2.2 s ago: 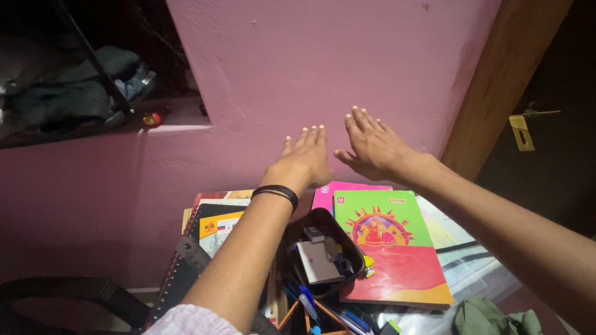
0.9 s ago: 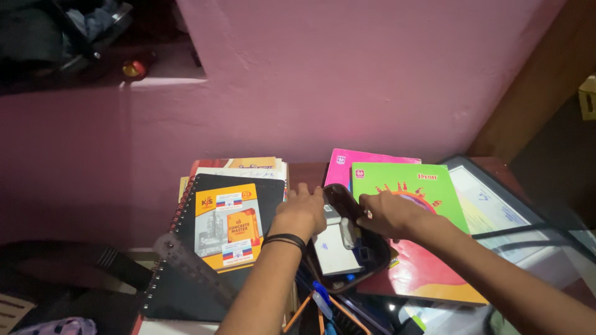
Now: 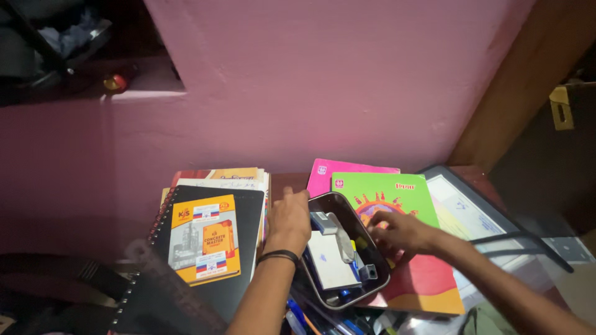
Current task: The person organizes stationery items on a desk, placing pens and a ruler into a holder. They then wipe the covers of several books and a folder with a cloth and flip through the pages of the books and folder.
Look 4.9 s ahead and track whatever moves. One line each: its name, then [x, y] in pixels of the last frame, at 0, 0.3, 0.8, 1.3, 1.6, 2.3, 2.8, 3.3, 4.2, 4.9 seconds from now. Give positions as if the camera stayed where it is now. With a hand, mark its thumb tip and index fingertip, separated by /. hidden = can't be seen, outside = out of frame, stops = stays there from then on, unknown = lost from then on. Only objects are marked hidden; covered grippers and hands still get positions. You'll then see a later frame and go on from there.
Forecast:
dark plastic stationery box: [341, 249] [321, 240] [378, 237] [405, 229] [412, 221] [410, 216] [351, 185] [375, 209] [363, 219] [363, 219]
yellow and metal stapler: [377, 261] [381, 260] [427, 213] [375, 202] [364, 193] stops
yellow and black highlighter: hidden hidden hidden hidden hidden hidden hidden hidden outside [367, 260]
left hand: [295, 211]/[304, 198] [276, 195]/[286, 189] [322, 206]/[330, 187] [348, 205]/[350, 187] [352, 195]/[354, 187] [359, 196]/[348, 194] [297, 170]/[290, 166] [324, 180]/[312, 173] [317, 262]/[316, 245] [342, 215]/[331, 219]
right hand: [373, 231]/[372, 231] [358, 249]/[361, 227] [425, 201]/[425, 199] [385, 194]/[384, 191] [393, 233]/[407, 179] [405, 208]/[412, 201] [438, 199]/[440, 189] [434, 197]/[439, 181] outside/[362, 301] [418, 259]/[403, 236]

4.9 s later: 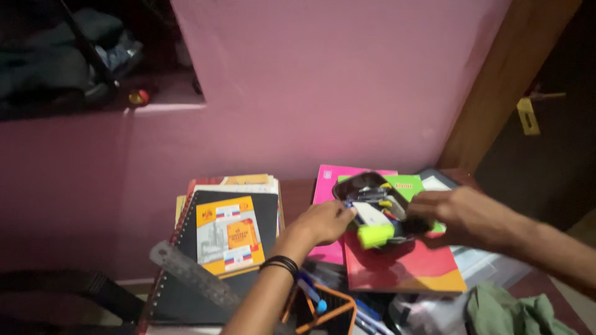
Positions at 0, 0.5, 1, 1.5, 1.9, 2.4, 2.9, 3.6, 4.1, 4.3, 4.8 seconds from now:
yellow and black highlighter: [396, 232] [401, 189] [388, 207] stops
bunch of pens: [368, 316] [368, 316] [338, 297] [313, 293] [315, 288] [328, 273] [372, 196] [367, 201] [358, 253] [361, 250] [309, 152]
black pen holder with orange rim: [319, 312] [319, 312] [319, 312] [319, 312] [319, 312] [319, 312] [336, 295] [330, 301] [323, 309] [329, 305] [346, 293]
left hand: [354, 212]/[342, 217] [359, 245]/[339, 219] [320, 290]/[318, 274] [318, 312]/[321, 286] [318, 306]/[318, 283] [318, 298]/[320, 277] [319, 254]/[323, 248] [350, 275]/[336, 210] [352, 266]/[340, 197] [345, 280]/[350, 217] [342, 287]/[331, 240]
right hand: [428, 244]/[413, 225] [403, 212]/[418, 207] [344, 281]/[342, 271] [345, 291]/[335, 266] [340, 277]/[347, 270] [339, 280]/[338, 255] [368, 177]/[364, 183] [352, 213]/[364, 199] [346, 251]/[359, 230] [347, 242]/[356, 226] [355, 225]/[351, 224]

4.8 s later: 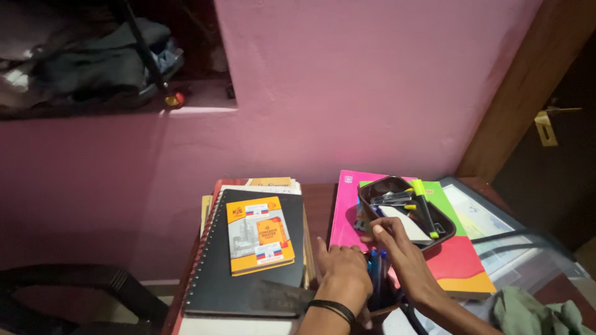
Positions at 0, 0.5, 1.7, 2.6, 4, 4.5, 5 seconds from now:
dark plastic stationery box: [407, 214] [407, 225] [392, 206] [404, 204] [404, 202] [415, 220] [403, 257]
black pen holder with orange rim: [374, 293] [351, 236] [329, 187] [323, 196] [319, 183] stops
green and red notebook: [426, 238] [426, 238] [426, 238] [426, 238] [428, 249] [445, 261] [432, 298]
pink notebook: [352, 214] [352, 214] [352, 214] [352, 214] [361, 226] [368, 248] [348, 285]
clear document folder with dark trim: [489, 237] [489, 237] [489, 237] [489, 237] [489, 237] [498, 237] [486, 254]
left hand: [364, 291]/[352, 247] [341, 248]/[333, 205] [323, 206]/[303, 175] [308, 208]/[314, 175] [375, 246]/[327, 239] [385, 265]/[341, 268] [366, 302]/[320, 301]
right hand: [380, 230]/[374, 229] [408, 202]/[423, 178] [398, 247]/[383, 186] [408, 243]/[384, 181] [403, 245]/[387, 177] [414, 266]/[397, 189] [403, 304]/[377, 217]

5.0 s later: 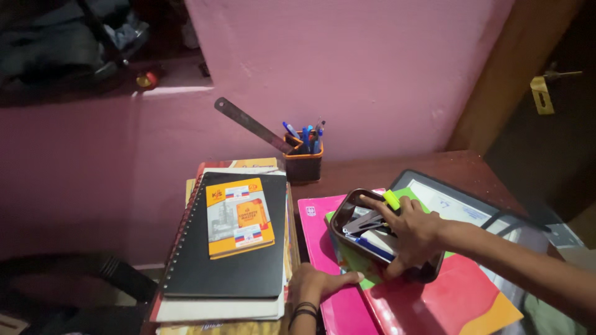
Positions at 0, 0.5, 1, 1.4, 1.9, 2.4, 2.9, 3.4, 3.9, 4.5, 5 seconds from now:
dark plastic stationery box: [386, 235] [412, 168] [403, 134] [382, 173] [360, 163] stops
green and red notebook: [419, 274] [406, 249] [399, 224] [393, 229] [404, 263] [404, 263] [404, 263] [404, 263] [404, 263] [404, 263] hidden
pink notebook: [333, 265] [321, 241] [316, 229] [348, 222] [329, 263] stops
clear document folder with dark trim: [475, 228] [497, 230] [455, 202] [454, 196] [454, 224] stops
small orange diary: [239, 217] [239, 217] [239, 217] [239, 217] [239, 217] [265, 227] [392, 232] [429, 187] stops
black spiral notebook: [229, 235] [229, 235] [229, 235] [229, 235] [229, 235] [229, 235] [229, 235] [232, 244] [276, 251] [374, 262] [335, 281]
white handwritten book with red spine: [219, 309] [219, 309] [219, 309] [219, 309] [219, 309] [219, 309] [219, 309] [219, 309] [219, 309] [219, 309] [237, 246]
left hand: [355, 280]/[310, 280] [364, 204]/[341, 208] [384, 215]/[355, 205] [379, 216]/[355, 216] [290, 212]/[275, 203] [270, 242]/[226, 211] [341, 236]/[327, 228] [221, 247]/[186, 219] [254, 246]/[236, 268] [326, 247]/[308, 250] [217, 254]/[181, 228]
right hand: [389, 282]/[364, 195] [424, 201]/[385, 129] [416, 174]/[365, 120] [403, 204]/[354, 160] [351, 202]/[351, 181] [279, 230]/[296, 235] [417, 224]/[420, 208] [269, 247]/[295, 249] [319, 230]/[349, 232] [385, 218]/[407, 210] [268, 241]/[291, 248]

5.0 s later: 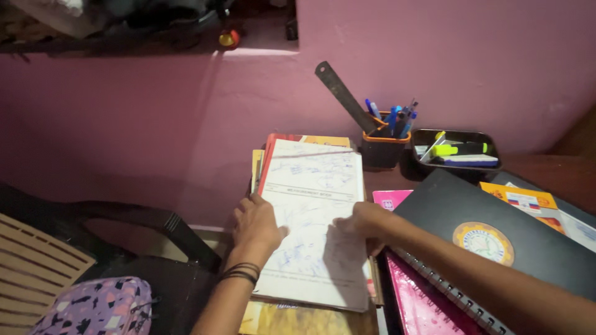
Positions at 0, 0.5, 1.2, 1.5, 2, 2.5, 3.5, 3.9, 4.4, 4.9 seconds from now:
white handwritten book with red spine: [309, 223] [384, 236] [545, 268] [458, 192] [458, 192] [458, 192] [458, 192] [458, 192] hidden hidden
red and orange book with lamp picture: [309, 140] [309, 140] [309, 140] [309, 204] [325, 204] [532, 266] [467, 317] stops
yellow measurement book with helmet picture: hidden [314, 285] [314, 285] [314, 285] [314, 285] [314, 285] [311, 230] [318, 220] [354, 173] [551, 220]
thick worn yellow book: [303, 320] [303, 320] [303, 320] [303, 320] [303, 320] [303, 320] [303, 320] [324, 322] [413, 267] outside
left hand: [288, 229]/[254, 198] [323, 234]/[298, 250] [373, 227]/[350, 207] [293, 244]/[260, 213] [292, 216]/[276, 212] [380, 206]/[361, 221] [277, 239]/[257, 221] [288, 191]/[279, 184] [295, 137]/[284, 140] [401, 185]/[375, 223]
right hand: [337, 224]/[357, 234] [397, 187]/[401, 199] [471, 203]/[474, 175] [337, 233]/[343, 224] [355, 201]/[362, 213] [512, 187]/[495, 177] [332, 229]/[349, 227] [342, 204]/[353, 217] [378, 145]/[383, 172] [507, 138]/[509, 146]

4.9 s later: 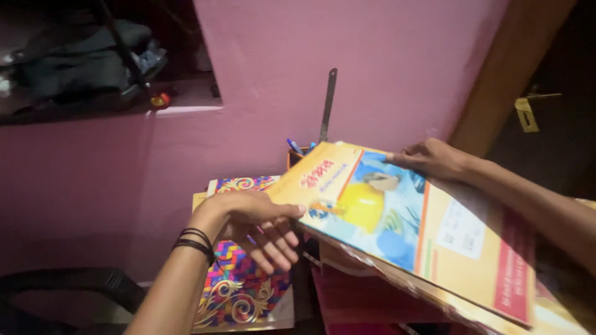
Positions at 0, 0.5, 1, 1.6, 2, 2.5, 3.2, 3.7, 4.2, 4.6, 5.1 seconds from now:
yellow measurement book with helmet picture: [405, 219] [411, 251] [415, 252] [415, 252] [415, 252] hidden hidden hidden hidden hidden hidden
thick worn yellow book: [438, 293] [515, 293] [507, 262] hidden hidden hidden hidden hidden hidden hidden hidden
multicoloured woven-pattern register: [244, 256] [244, 256] [244, 256] [248, 252] [267, 230] [390, 216] [402, 243] stops
yellow measurement book with helmet picture: [198, 203] [198, 203] [198, 203] [198, 203] [198, 203] [198, 203] [198, 203] [245, 248] [259, 204] [332, 165] [415, 239]
left hand: [300, 207]/[289, 243] [334, 262]/[306, 250] [302, 267]/[290, 253] [223, 264]/[193, 262] [218, 234]/[211, 258] [259, 215]/[258, 222] [244, 267]/[224, 254] [224, 275]/[197, 270] [208, 204]/[211, 204] [294, 145]/[303, 139] [254, 218]/[255, 235]
right hand: [390, 159]/[401, 164] [397, 208]/[392, 188] [333, 217]/[323, 200] [278, 233]/[292, 243] [299, 190]/[303, 195] [405, 157]/[403, 148] [267, 253]/[265, 230] [267, 252]/[288, 249] [297, 171]/[296, 153] [355, 127]/[359, 136] [338, 181]/[334, 164]

